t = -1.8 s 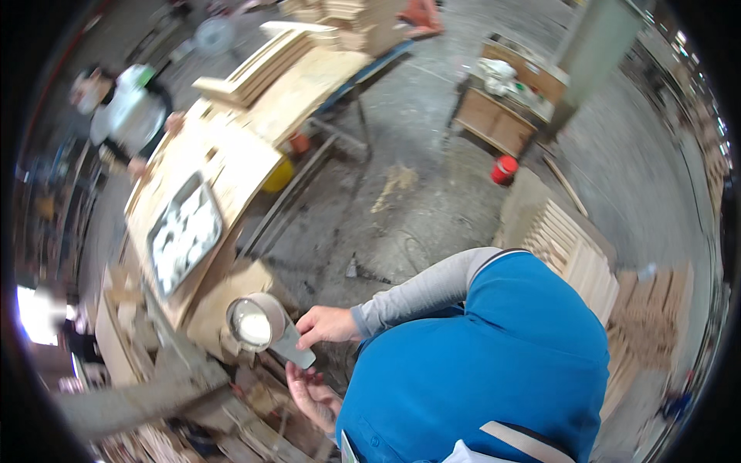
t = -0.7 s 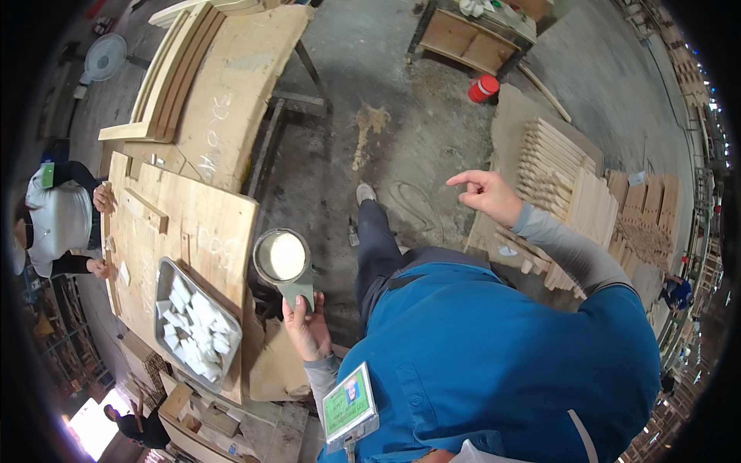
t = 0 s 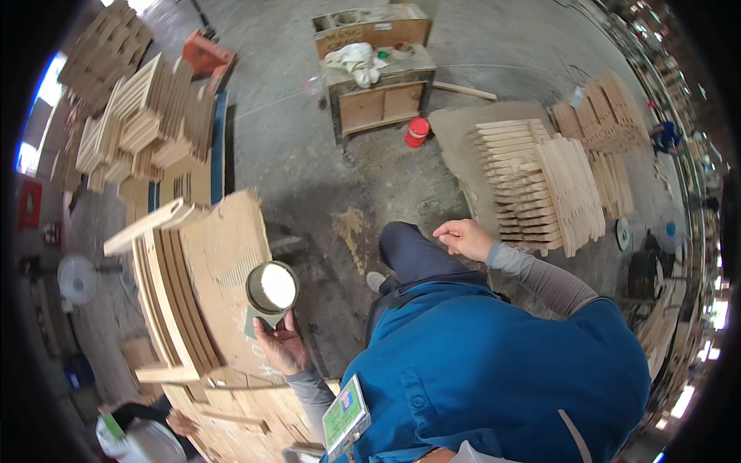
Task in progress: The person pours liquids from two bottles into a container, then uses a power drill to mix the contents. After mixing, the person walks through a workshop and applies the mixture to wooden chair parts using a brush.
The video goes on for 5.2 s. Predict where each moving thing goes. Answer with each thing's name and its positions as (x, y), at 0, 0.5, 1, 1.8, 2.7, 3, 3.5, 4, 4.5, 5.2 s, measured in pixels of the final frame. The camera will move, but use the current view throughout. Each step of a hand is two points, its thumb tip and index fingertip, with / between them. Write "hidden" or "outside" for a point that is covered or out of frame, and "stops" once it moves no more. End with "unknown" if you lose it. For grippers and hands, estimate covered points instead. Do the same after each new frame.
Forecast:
gray glue cup with flat handle: (271, 292) (270, 201) (284, 75) (319, 23) (503, 84) (565, 161) (606, 258) (630, 276) (642, 311) (653, 357)
thin wooden-handled brush: hidden hidden (389, 10) (413, 2) (571, 84) (605, 201) (637, 275) (652, 306) (660, 327) (659, 382)
left hand: (254, 324)/(259, 307) (249, 222)/(258, 208) (279, 81)/(284, 78) (302, 21)/(311, 23) (496, 64)/(503, 73) (562, 139)/(566, 149) (610, 237)/(610, 247) (634, 267)/(632, 275) (648, 298)/(646, 303) (657, 346)/(656, 350)
right hand: (442, 238)/(435, 236) (426, 118)/(422, 113) (395, 18)/(397, 19) (417, 2)/(413, 4) (557, 79)/(558, 79) (598, 194)/(601, 193) (632, 272)/(633, 275) (649, 276)/(651, 278) (656, 327)/(658, 330) (661, 377)/(659, 380)

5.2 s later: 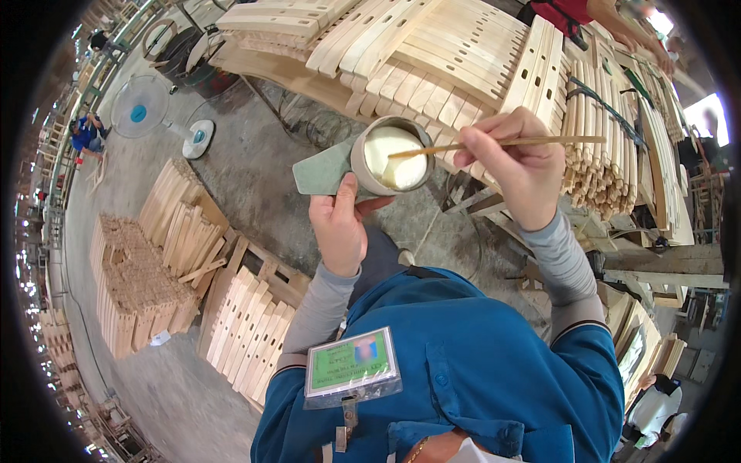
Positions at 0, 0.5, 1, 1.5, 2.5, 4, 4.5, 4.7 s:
gray glue cup with flat handle: (383, 157) (332, 65) (310, 40) (306, 55) (305, 58) (304, 38) (305, 30) (310, 29)
thin wooden-handled brush: (492, 144) (392, 4) outside outside outside (489, 52) (528, 53) (510, 4)
left hand: (348, 174)/(356, 156) (297, 67)/(311, 59) (281, 47)/(292, 40) (283, 64)/(287, 64) (287, 68)/(283, 65) (283, 46)/(291, 46) (283, 36)/(293, 34) (282, 38)/(296, 35)
right hand: (467, 137)/(483, 144) (377, 15)/(379, 10) outside outside outside (458, 69)/(480, 42) (516, 52)/(520, 30) outside

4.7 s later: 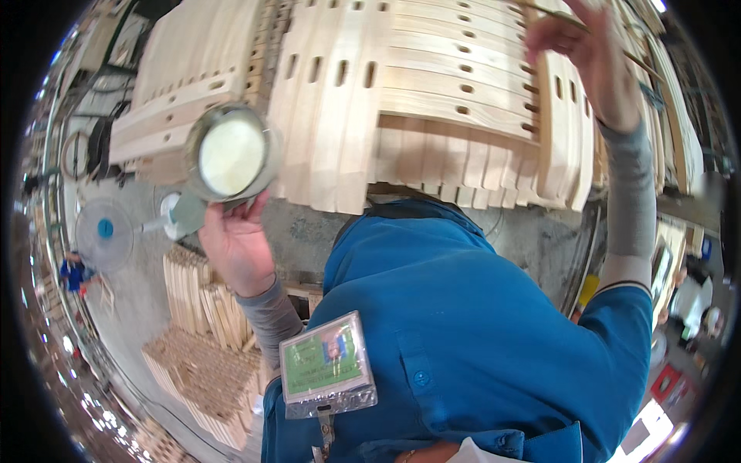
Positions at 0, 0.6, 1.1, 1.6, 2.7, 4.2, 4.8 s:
gray glue cup with flat handle: (232, 155) (234, 188) (249, 165) (281, 152) (260, 197) (254, 168) (271, 145)
thin wooden-handled brush: (582, 30) (440, 49) (364, 130) outside outside (332, 82) outside
left hand: (209, 206)/(221, 177) (204, 237)/(202, 206) (220, 220)/(211, 188) (253, 200)/(248, 171) (247, 244)/(241, 221) (221, 221)/(215, 188) (246, 190)/(245, 164)
right hand: (599, 14)/outside (435, 58)/(427, 43) (365, 134)/(376, 126) outside outside (337, 86)/(326, 76) outside

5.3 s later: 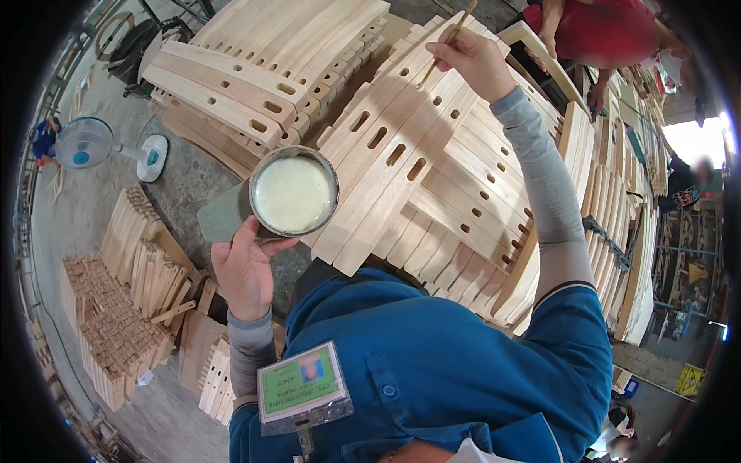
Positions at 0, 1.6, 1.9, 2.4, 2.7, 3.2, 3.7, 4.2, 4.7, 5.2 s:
gray glue cup with flat handle: (287, 194) (260, 202) (279, 210) (305, 201) (300, 200) (307, 203) (296, 206) (294, 207) (311, 210) (289, 218)
thin wooden-handled brush: (447, 44) (447, 94) (406, 182) (415, 106) (399, 68) (380, 74) (405, 80) (426, 201) (436, 97) (393, 95)
left hand: (247, 224)/(252, 200) (220, 230)/(223, 201) (228, 237)/(232, 205) (265, 224)/(272, 200) (261, 222)/(266, 202) (270, 222)/(275, 202) (260, 224)/(267, 202) (252, 230)/(257, 204) (273, 230)/(280, 209) (253, 242)/(256, 221)
right hand: (430, 47)/(438, 51) (454, 79)/(443, 76) (403, 191)/(400, 181) (421, 76)/(417, 86) (384, 64)/(387, 66) (361, 82)/(373, 78) (410, 74)/(406, 70) (427, 183)/(443, 189) (436, 79)/(442, 84) (375, 114)/(385, 106)

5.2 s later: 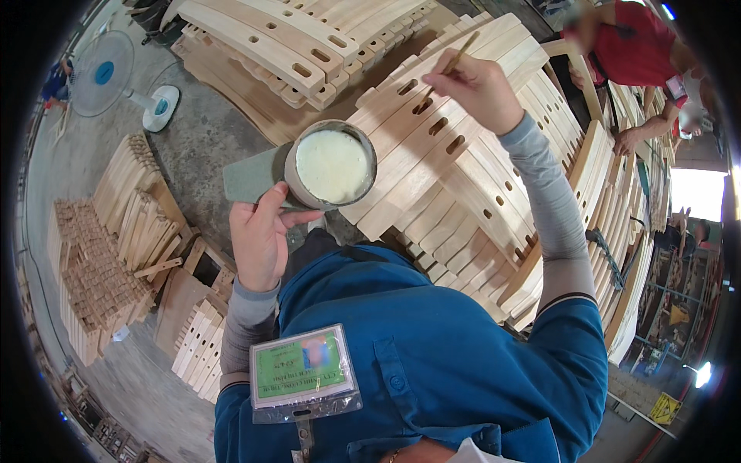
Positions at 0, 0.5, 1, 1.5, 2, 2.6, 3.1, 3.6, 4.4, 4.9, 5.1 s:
gray glue cup with flat handle: (322, 167) (320, 164) (341, 161) (353, 165) (349, 173) (325, 175) (338, 171) (352, 174) (383, 197) (389, 190) (392, 187)
thin wooden-handled brush: (448, 69) (458, 66) (503, 140) (477, 170) (491, 93) (465, 96) (497, 90) (469, 184) (493, 109) (487, 117) (525, 117)
left hand: (277, 186)/(285, 165) (275, 186)/(281, 162) (291, 178)/(299, 154) (305, 183)/(314, 156) (304, 189)/(310, 167) (277, 200)/(282, 175) (289, 193)/(295, 168) (297, 190)/(308, 163) (346, 204)/(356, 183) unknown
right hand: (428, 83)/(438, 78) (438, 75)/(448, 74) (515, 138)/(509, 128) (491, 165)/(494, 163) (481, 85)/(483, 91) (440, 112)/(454, 110) (481, 96)/(483, 94) (469, 183)/(472, 179) (475, 116)/(481, 118) (467, 129)/(471, 127) (518, 120)/(515, 118)

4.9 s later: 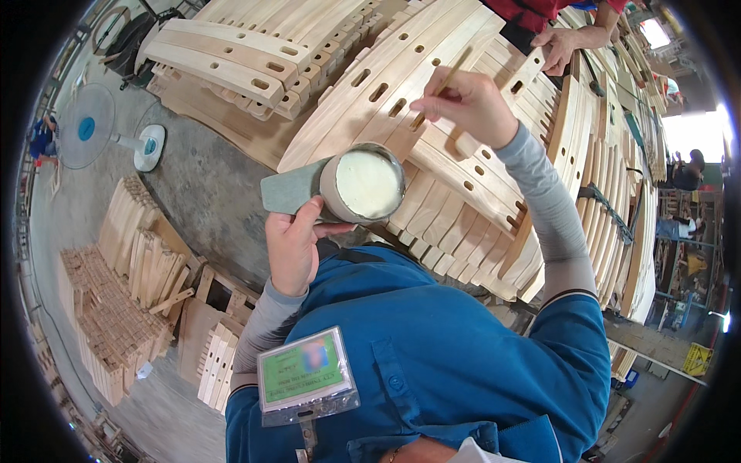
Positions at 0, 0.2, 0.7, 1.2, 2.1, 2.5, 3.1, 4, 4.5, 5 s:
gray glue cup with flat handle: (357, 176) (358, 173) (394, 156) (401, 155) (413, 154) (429, 129) (478, 115) (396, 172) (230, 195) (129, 242)
thin wooden-handled brush: (442, 87) (480, 77) (522, 167) (549, 93) (537, 76) (576, 74) (571, 132) (526, 102) (354, 32) (241, 9)
right hand: (425, 103)/(429, 100) (473, 82)/(470, 81) (510, 157)/(515, 165) (559, 80)/(556, 82) (524, 72)/(528, 75) (577, 73)/(571, 70) (588, 128)/(582, 129) (524, 113)/(525, 104) (374, 30)/(354, 18) (219, 61)/(236, 16)

